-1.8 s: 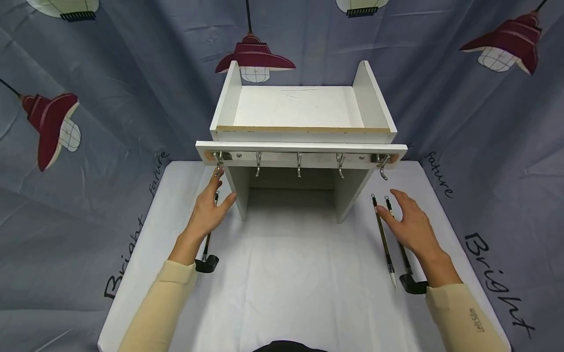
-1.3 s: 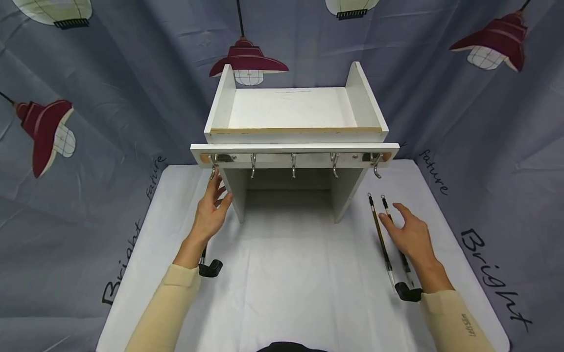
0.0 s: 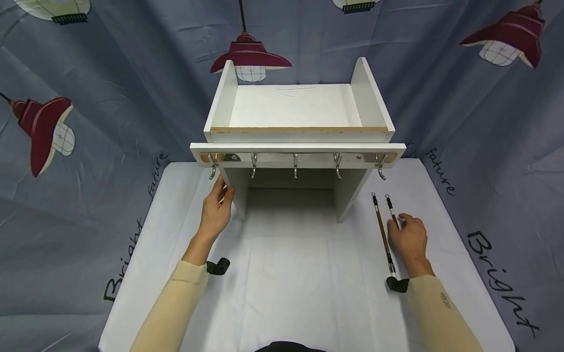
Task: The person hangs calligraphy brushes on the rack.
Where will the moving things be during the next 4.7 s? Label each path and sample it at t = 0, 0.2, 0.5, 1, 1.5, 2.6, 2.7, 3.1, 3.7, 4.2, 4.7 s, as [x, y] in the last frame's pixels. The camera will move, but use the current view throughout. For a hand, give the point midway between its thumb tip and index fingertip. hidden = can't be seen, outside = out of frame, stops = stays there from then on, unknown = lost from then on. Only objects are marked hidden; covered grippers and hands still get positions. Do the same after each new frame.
dark brown calligraphy brush: [400, 238] [400, 238] [400, 236] [400, 236] [400, 235] [399, 223] [399, 221] [400, 219] [407, 222] [387, 225] [359, 231]
right hand: [405, 219] [405, 219] [405, 219] [405, 221] [405, 222] [408, 201] [409, 199] [411, 198] [418, 201] [396, 210] [367, 217]

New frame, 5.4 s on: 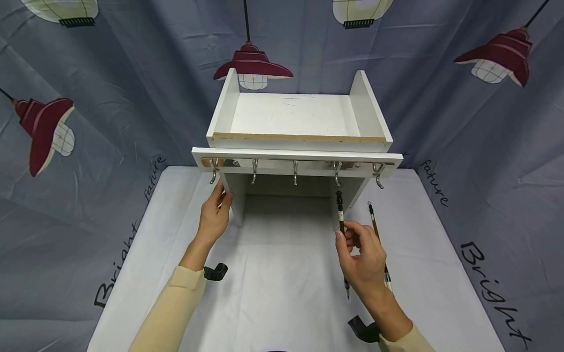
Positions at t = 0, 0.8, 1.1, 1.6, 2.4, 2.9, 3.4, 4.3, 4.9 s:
dark brown calligraphy brush: [343, 241] [338, 234] [334, 226] [331, 216] [325, 210] stops
right hand: [348, 229] [343, 222] [341, 218] [337, 212] [339, 212] [359, 220] [382, 221] [388, 229] [386, 233]

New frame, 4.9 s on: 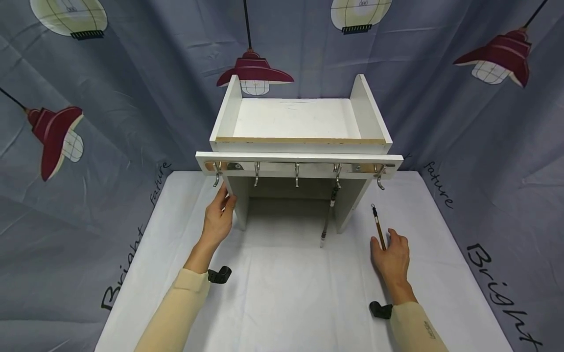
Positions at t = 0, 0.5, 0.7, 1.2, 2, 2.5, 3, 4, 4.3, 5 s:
light brown calligraphy brush: [384, 249] [385, 250] [386, 250] [387, 249] [387, 251] [388, 246] [393, 241] [403, 240] [398, 242] [371, 244]
right hand: [389, 235] [391, 235] [391, 236] [390, 237] [390, 239] [392, 232] [399, 225] [412, 224] [408, 223] [376, 225]

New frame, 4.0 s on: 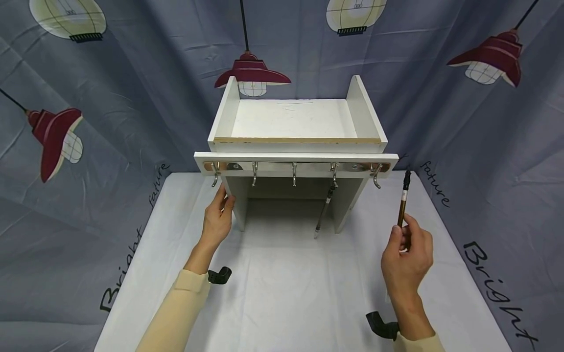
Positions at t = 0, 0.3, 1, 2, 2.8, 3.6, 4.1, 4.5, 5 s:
light brown calligraphy brush: [397, 236] [392, 237] [365, 238] [324, 242] [312, 241] [304, 237] [297, 232] [296, 227] [293, 217]
right hand: [408, 222] [404, 220] [372, 223] [328, 232] [316, 238] [309, 235] [302, 232] [300, 228] [297, 220]

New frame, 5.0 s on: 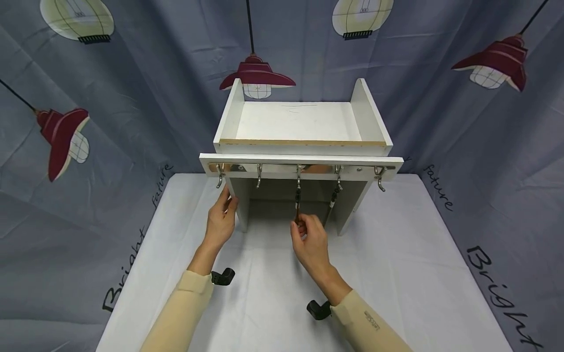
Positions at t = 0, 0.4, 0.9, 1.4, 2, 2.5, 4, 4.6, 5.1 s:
right hand: [301, 222] [300, 219] [300, 219] [302, 219] [328, 228] [365, 218] [369, 192] stops

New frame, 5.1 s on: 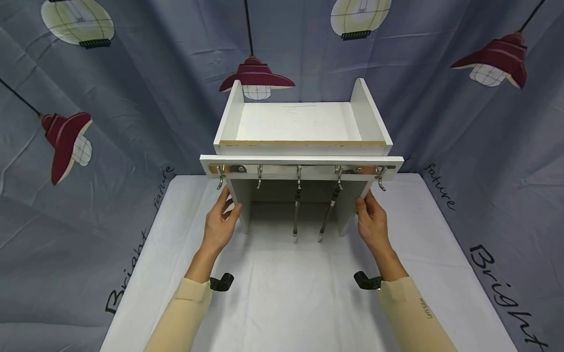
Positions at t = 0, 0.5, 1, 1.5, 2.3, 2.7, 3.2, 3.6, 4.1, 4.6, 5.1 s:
left hand: [242, 194] [231, 197] [220, 208] [218, 216] [222, 222] [222, 222] [220, 224] stops

